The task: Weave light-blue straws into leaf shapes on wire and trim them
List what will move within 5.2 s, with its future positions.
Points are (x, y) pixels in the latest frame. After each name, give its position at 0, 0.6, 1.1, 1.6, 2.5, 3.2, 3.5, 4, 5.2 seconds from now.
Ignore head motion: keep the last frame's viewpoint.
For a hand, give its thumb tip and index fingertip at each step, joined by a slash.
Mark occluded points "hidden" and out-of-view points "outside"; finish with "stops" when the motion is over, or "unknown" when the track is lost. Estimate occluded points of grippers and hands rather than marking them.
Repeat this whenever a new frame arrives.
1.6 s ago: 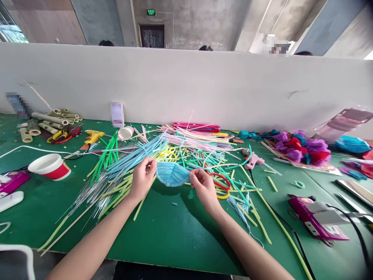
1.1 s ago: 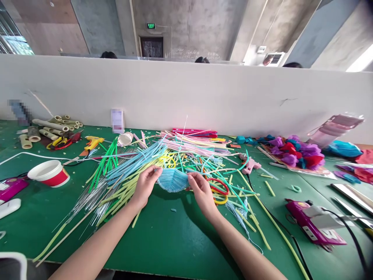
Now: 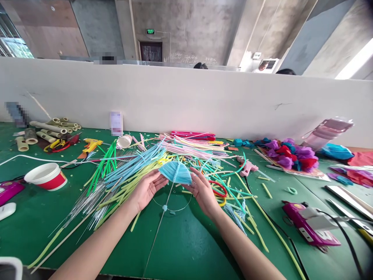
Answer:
light-blue woven leaf on wire frame: (175, 175) (180, 186) (178, 191) (173, 196) (173, 193) (171, 189) (171, 180) (176, 178) (177, 174)
left hand: (161, 173)/(163, 170) (170, 182)/(167, 179) (171, 185)/(170, 186) (170, 183)/(168, 188) (173, 183)/(173, 187) (168, 176)/(170, 180) (164, 171)/(164, 180) (162, 169)/(163, 178) (170, 177)/(168, 179)
right hand: (192, 174)/(189, 168) (186, 178)/(179, 179) (180, 183)/(176, 187) (174, 189)/(174, 194) (180, 178)/(176, 188) (180, 180)/(174, 189) (182, 179)/(180, 188) (188, 174)/(185, 183) (191, 173)/(184, 181)

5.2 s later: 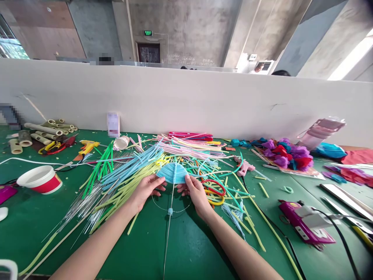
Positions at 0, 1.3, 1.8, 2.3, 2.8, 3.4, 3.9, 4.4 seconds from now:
light-blue fuzzy straw: hidden hidden hidden hidden (151, 150) (186, 176) (188, 176) (207, 171)
left hand: (167, 178)/(165, 180) (166, 180)/(166, 182) (164, 179)/(164, 183) (138, 170)/(137, 164) (138, 166)/(140, 165) (165, 182)/(166, 184) (168, 185)/(168, 187) (178, 197)/(167, 203)
right hand: (187, 173)/(181, 182) (187, 174)/(180, 184) (184, 175)/(179, 188) (186, 176)/(182, 181) (184, 180)/(182, 175) (193, 171)/(187, 174) (193, 171)/(189, 174) (207, 166)/(203, 168)

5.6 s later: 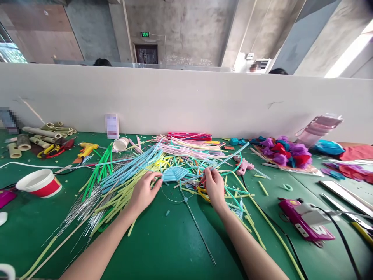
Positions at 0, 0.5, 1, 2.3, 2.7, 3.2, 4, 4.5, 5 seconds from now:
light-blue fuzzy straw: (218, 165) (209, 169) (194, 176) (188, 180) (184, 183) (181, 185) stops
left hand: (162, 181)/(163, 178) (162, 188)/(167, 185) (164, 187)/(168, 185) (161, 183)/(163, 186) (157, 180)/(158, 184) (158, 180)/(156, 176) (161, 180)/(163, 178) (154, 182)/(152, 181) (160, 178)/(159, 180)
right hand: (206, 167)/(203, 175) (204, 168)/(201, 175) (195, 171)/(193, 176) (187, 178)/(187, 177) (186, 181)/(185, 183) (182, 184)/(181, 185) stops

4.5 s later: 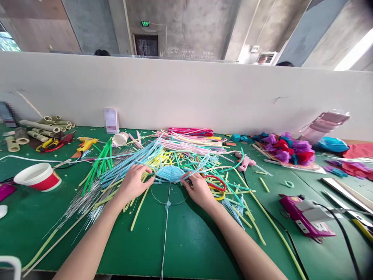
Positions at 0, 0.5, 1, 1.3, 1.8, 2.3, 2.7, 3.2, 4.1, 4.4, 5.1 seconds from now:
light-blue woven leaf on wire frame: (171, 175) (170, 175) (169, 175) (169, 180) (168, 180) (166, 181) (167, 180) (167, 179) (165, 180) (169, 178) (176, 163)
light-blue fuzzy straw: (180, 180) (180, 180) (178, 183) (176, 182) (174, 179) (177, 178) (177, 177) (176, 177) (168, 175) (161, 175) (150, 177)
left hand: (154, 177)/(152, 176) (160, 173)/(160, 175) (164, 177)/(166, 179) (165, 178)/(165, 178) (165, 180)/(166, 180) (158, 186)/(157, 185) (160, 189)/(163, 187) (168, 186)/(168, 187) (169, 183)/(171, 178) (165, 177)/(165, 178) (158, 177)/(155, 180)
right hand: (183, 180)/(181, 180) (182, 180)/(181, 180) (180, 185)/(176, 184) (177, 185)/(174, 185) (174, 183)/(174, 186) (176, 181)/(175, 184) (176, 181)/(175, 184) (174, 181)/(174, 185) (172, 184)/(172, 190) (176, 178)/(175, 183) (192, 166)/(191, 170)

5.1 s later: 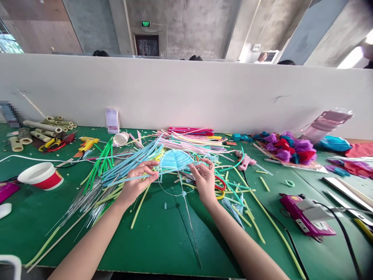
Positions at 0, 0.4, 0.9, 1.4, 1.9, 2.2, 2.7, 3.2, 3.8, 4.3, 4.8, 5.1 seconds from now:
light-blue woven leaf on wire frame: (175, 163) (176, 163) (165, 181) (163, 184) (161, 189) (158, 193) (155, 198) stops
light-blue fuzzy straw: (150, 176) (151, 172) (154, 225) (143, 227) (152, 229) (156, 230) (155, 236) (161, 235) (161, 234) (160, 235) (158, 236) (162, 234)
left hand: (158, 176)/(155, 179) (156, 173)/(155, 169) (165, 177)/(167, 170) (164, 179)/(166, 170) (169, 189)/(168, 176) (168, 196)/(168, 185) (168, 198)/(169, 190) (169, 188)/(169, 186) (169, 184)/(169, 179) stops
right hand: (191, 165)/(190, 170) (191, 164)/(190, 168) (179, 175)/(184, 171) (178, 177)/(179, 174) (179, 177)/(177, 171) (174, 180)/(174, 176) (167, 180)/(167, 178) (168, 180)/(166, 177) (169, 178)/(166, 171) (167, 179)/(162, 173) (168, 181)/(163, 179) (170, 170)/(168, 172)

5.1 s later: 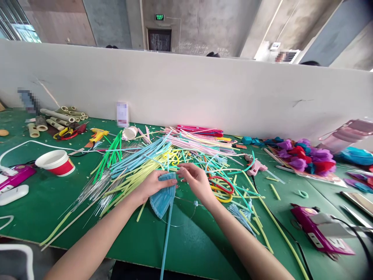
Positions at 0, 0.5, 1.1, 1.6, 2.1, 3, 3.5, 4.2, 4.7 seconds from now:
light-blue woven leaf on wire frame: (163, 195) (165, 198) (167, 195) (169, 198) (160, 175) (162, 170) (160, 168) (154, 165) (157, 167)
light-blue fuzzy straw: (168, 231) (170, 231) (173, 231) (173, 234) (181, 206) (181, 167) (180, 167) (173, 177) (173, 173)
left hand: (178, 181)/(176, 179) (178, 185)/(175, 185) (178, 185)/(175, 181) (181, 189)/(177, 183) (165, 165)/(161, 160) (169, 167)/(162, 160) (163, 164)/(161, 158) (159, 160)/(155, 154) (161, 161)/(157, 158)
right hand: (180, 168)/(176, 170) (173, 175)/(175, 181) (184, 169)/(180, 179) (179, 178)/(179, 180) (189, 168)/(190, 170) (185, 173)/(183, 175) (181, 177)/(179, 174) (178, 179)/(175, 172) (177, 177)/(175, 174)

